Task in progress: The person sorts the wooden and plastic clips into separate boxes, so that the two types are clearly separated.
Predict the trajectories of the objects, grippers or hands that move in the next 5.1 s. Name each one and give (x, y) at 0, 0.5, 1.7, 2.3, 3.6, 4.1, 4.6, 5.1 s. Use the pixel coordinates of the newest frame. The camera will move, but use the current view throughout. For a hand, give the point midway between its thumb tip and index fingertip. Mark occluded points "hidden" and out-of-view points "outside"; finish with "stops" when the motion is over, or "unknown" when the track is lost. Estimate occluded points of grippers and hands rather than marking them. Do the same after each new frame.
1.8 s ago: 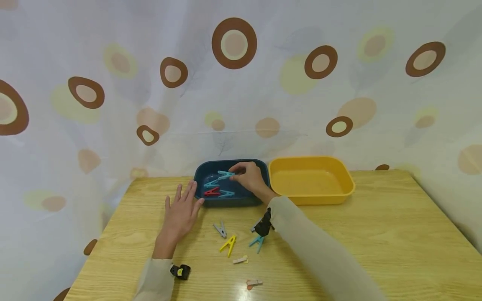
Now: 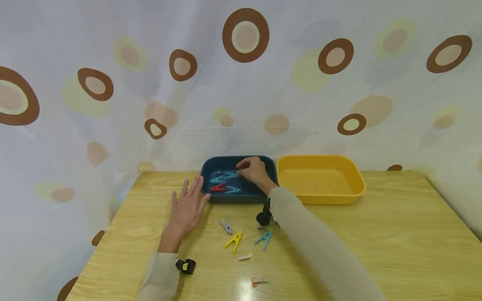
right hand: (243, 169) (247, 171) (267, 205) (273, 221) (273, 234) (275, 240) stops

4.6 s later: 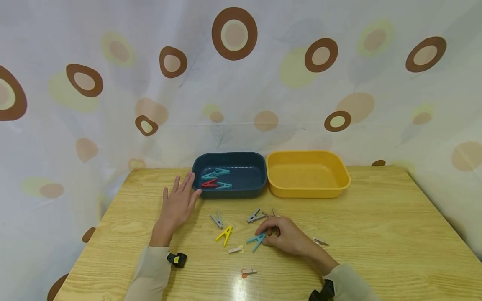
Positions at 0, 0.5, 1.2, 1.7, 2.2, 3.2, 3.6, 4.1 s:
light blue plastic clip: (258, 240) (256, 236) (250, 211) (242, 189) (235, 177) (228, 173) (226, 174) (225, 177)
right hand: (264, 235) (263, 232) (258, 208) (251, 188) (243, 177) (236, 171) stops

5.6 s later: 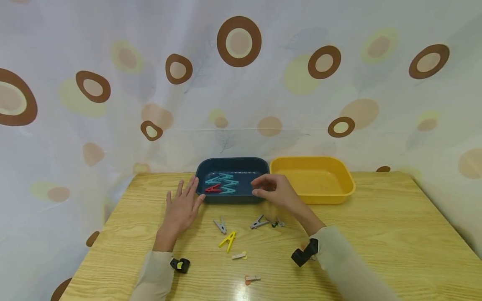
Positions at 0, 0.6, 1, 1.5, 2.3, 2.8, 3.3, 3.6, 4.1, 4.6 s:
gray plastic clip: (258, 223) (258, 223) (258, 223) (257, 223) (257, 221) (254, 216) (254, 209) (252, 198) (250, 182) (240, 172)
right hand: (258, 187) (266, 204) (267, 211) (265, 216) (266, 215) (264, 212) (264, 207) (262, 196) (260, 181) (250, 171)

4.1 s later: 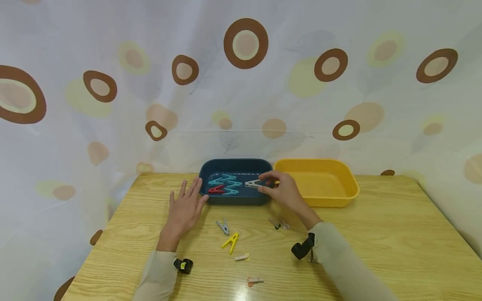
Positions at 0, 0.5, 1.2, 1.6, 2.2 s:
gray plastic clip: (254, 184) (244, 173) (242, 171) (243, 173) (251, 181)
right hand: (263, 183) (254, 172) (251, 170) stops

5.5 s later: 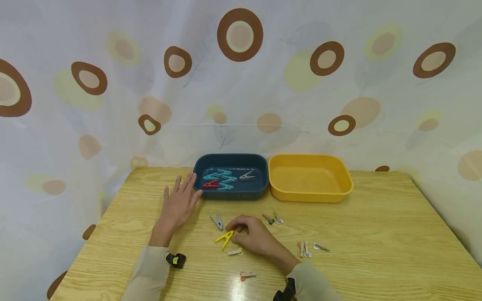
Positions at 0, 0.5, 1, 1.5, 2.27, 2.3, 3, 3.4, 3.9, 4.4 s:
yellow plastic clip: (226, 238) (226, 239) (226, 236) (229, 227) (245, 201) (246, 200) (250, 174) (249, 172) (248, 174) (244, 179)
right hand: (234, 231) (234, 234) (235, 231) (238, 224) (255, 199) (256, 199) (259, 174) (258, 172) stops

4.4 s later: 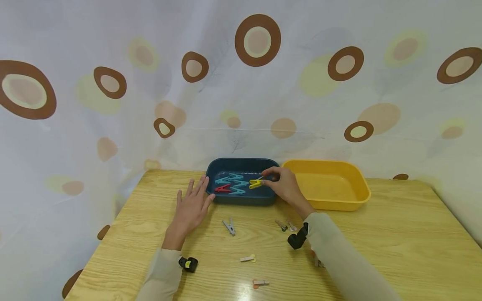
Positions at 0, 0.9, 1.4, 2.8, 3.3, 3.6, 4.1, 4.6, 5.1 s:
gray plastic clip: (230, 227) (230, 227) (230, 227) (229, 227) (230, 226) (232, 225) (233, 224) (236, 220) (236, 212)
right hand: (267, 178) (267, 182) (257, 195) (237, 224) (239, 224) (240, 222) (242, 223) (246, 219) (247, 210)

